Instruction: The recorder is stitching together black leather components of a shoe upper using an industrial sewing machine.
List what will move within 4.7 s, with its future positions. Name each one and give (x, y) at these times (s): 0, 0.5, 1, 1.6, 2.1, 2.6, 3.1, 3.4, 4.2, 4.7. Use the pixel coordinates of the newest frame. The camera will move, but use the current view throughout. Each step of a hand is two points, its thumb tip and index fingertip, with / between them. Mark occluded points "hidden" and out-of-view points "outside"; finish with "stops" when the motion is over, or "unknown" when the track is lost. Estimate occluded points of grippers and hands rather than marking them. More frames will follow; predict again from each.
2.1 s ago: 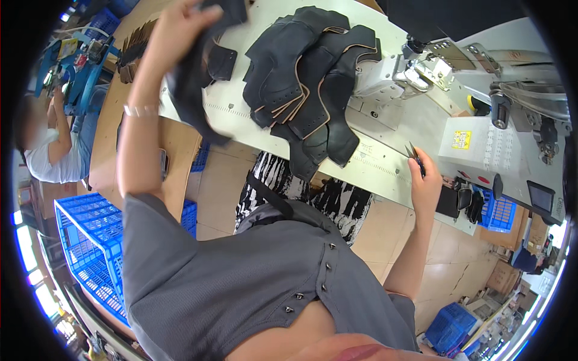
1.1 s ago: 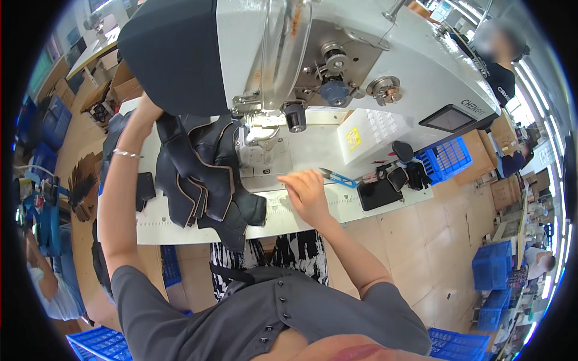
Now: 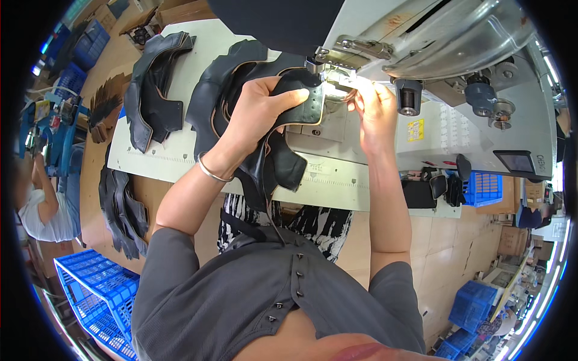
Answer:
black leather shoe upper piece: (256, 167) (258, 168) (258, 166) (259, 163) (261, 159) (267, 149) (271, 141) (274, 142) (293, 163) (325, 176)
blue-handled thread snips: (391, 168) (391, 168) (391, 168) (379, 165) (378, 163) (378, 163) (379, 162) (380, 162) (386, 178) (386, 178)
left hand: (303, 92)/(303, 102) (302, 92)/(305, 97) (306, 92)/(306, 99) (308, 87)/(311, 90) (307, 78)/(307, 86) (308, 68)/(310, 73) (307, 63)/(309, 68) (304, 63)/(308, 69) (301, 74)/(305, 79) (300, 87)/(296, 103)
right hand: (360, 82)/(351, 90) (359, 86)/(352, 100) (361, 160)/(362, 166) (380, 172)/(384, 162) (382, 174)/(382, 165) (383, 175)/(382, 166) (383, 176)/(381, 168) (384, 176)/(382, 167) (295, 171)/(309, 138) (330, 175)/(341, 147)

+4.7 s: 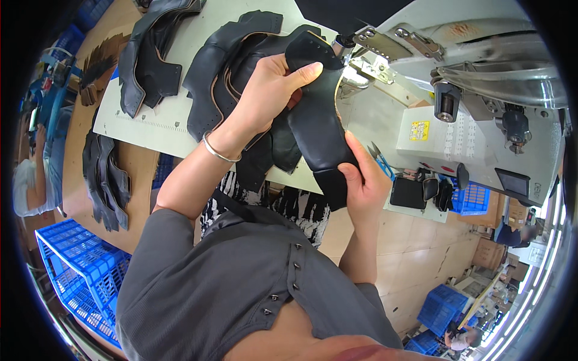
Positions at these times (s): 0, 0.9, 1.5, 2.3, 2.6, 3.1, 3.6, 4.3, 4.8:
black leather shoe upper piece: (329, 162) (356, 158) (354, 150) (333, 134) (326, 125) (323, 115) (322, 106) (328, 103) (328, 92)
left hand: (318, 66)/(310, 82) (325, 65)/(313, 88) (327, 55)/(316, 74) (330, 146)/(333, 142) (324, 136)/(324, 135) (317, 123)/(314, 126) (314, 112)/(306, 120) (316, 117)/(309, 74) (318, 102)/(311, 64)
right hand: (335, 163)/(350, 136) (369, 150)/(373, 125) (366, 142)/(372, 119) (345, 131)/(359, 109) (337, 131)/(354, 108) (333, 133)/(351, 107) (376, 101)/(366, 97) (346, 145)/(353, 128) (331, 150)/(338, 157)

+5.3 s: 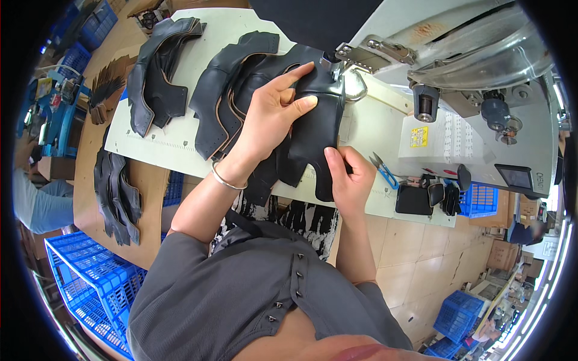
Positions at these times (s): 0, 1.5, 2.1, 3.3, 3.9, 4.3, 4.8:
black leather shoe upper piece: (323, 96) (317, 87) (314, 85) (315, 82) stops
left hand: (313, 102)/(308, 70) (314, 70)/(317, 59) (316, 59)/(320, 54) (326, 107)/(335, 125) (325, 107)/(330, 122) (338, 115)/(338, 124) (330, 110)/(328, 114)
right hand: (325, 150)/(330, 160) (329, 117)/(332, 130) (324, 104)/(332, 116) (388, 109)/(404, 101) (378, 93)/(383, 89) (375, 94)/(381, 89) (340, 155)/(347, 143)

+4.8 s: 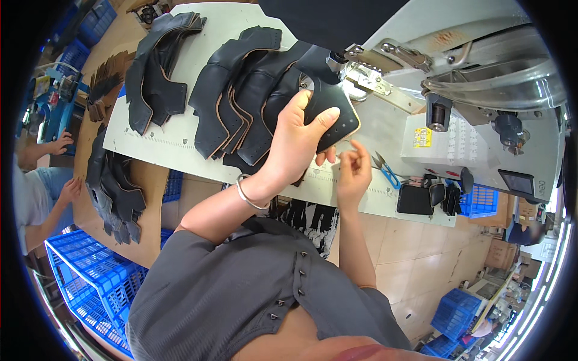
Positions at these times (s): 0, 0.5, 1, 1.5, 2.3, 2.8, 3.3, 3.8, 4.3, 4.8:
black leather shoe upper piece: (319, 77) (315, 70) (313, 73) (317, 75) (316, 76) (313, 71) (314, 72) (309, 61) (305, 66) (304, 64)
left hand: (336, 110)/(334, 114) (329, 98)/(329, 105) (330, 86)/(329, 81) (329, 76)/(331, 74) (327, 64)/(330, 64) (321, 59)/(321, 65) (326, 57)/(327, 57) (320, 65)/(322, 73) (321, 77)/(325, 82) (321, 74)/(329, 72)
right hand: (343, 154)/(351, 142) (328, 176)/(333, 166) (327, 176)/(330, 168) stops

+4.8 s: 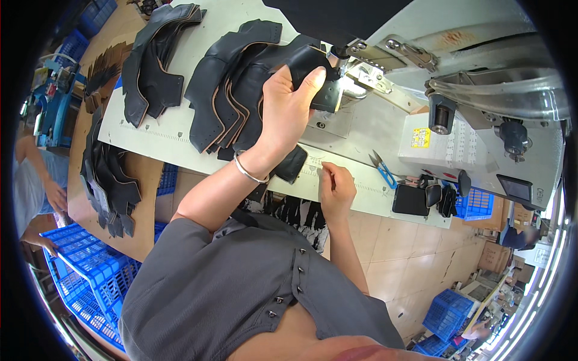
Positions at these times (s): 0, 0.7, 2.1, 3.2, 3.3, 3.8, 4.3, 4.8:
black leather shoe upper piece: (303, 59) (306, 50) (233, 75) (168, 200) (150, 216) (161, 223) (98, 73) (141, 48)
black leather shoe upper piece: (211, 61) (211, 61) (211, 61) (211, 61) (211, 61) (211, 61) (211, 61) (230, 67)
blue-handled thread snips: (383, 169) (383, 169) (338, 169) (202, 214) (199, 214) (170, 145) (357, 160) (370, 166)
left hand: (320, 69)/(328, 67) (326, 57)/(329, 61) (270, 130)/(271, 110) (141, 155)/(150, 146) (140, 161)/(149, 152) (154, 175)/(161, 168) (163, 2)/(158, 2) (283, 52)/(280, 31)
right hand: (323, 172)/(325, 166) (330, 173)/(331, 168) (331, 170)/(326, 151) (194, 226)/(192, 203) (192, 224)/(182, 191) (185, 151)/(184, 132) (354, 163)/(357, 151) (372, 165)/(378, 154)

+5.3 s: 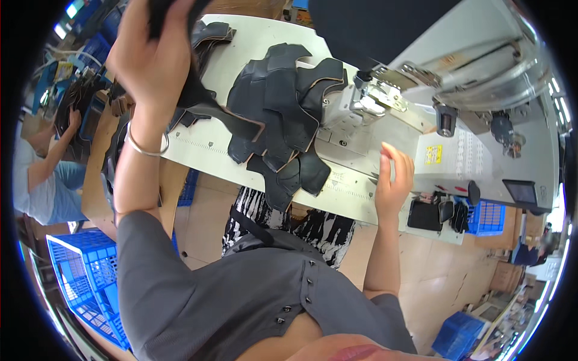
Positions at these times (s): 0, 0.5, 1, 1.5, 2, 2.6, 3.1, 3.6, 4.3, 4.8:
black leather shoe upper piece: (188, 86) (300, 152) (299, 168) (298, 162) (297, 159) (297, 157) (297, 153) (299, 147) (304, 139) (309, 138)
blue-handled thread snips: (377, 179) (377, 179) (377, 179) (377, 179) (377, 179) (391, 182) (391, 182) (391, 182) hidden hidden
left hand: outside (319, 101)/(320, 103) (347, 103)/(347, 110) (348, 100)/(349, 102) (349, 98)/(350, 100) (351, 95)/(351, 96) (351, 88)/(351, 93) (350, 83)/(350, 88) (350, 70)/(349, 80) (350, 70)/(349, 81)
right hand: (377, 160)/(381, 148) (397, 117)/(386, 116) (398, 103)/(390, 110) (397, 103)/(387, 112) (385, 171)/(386, 164) (388, 190)/(394, 181) stops

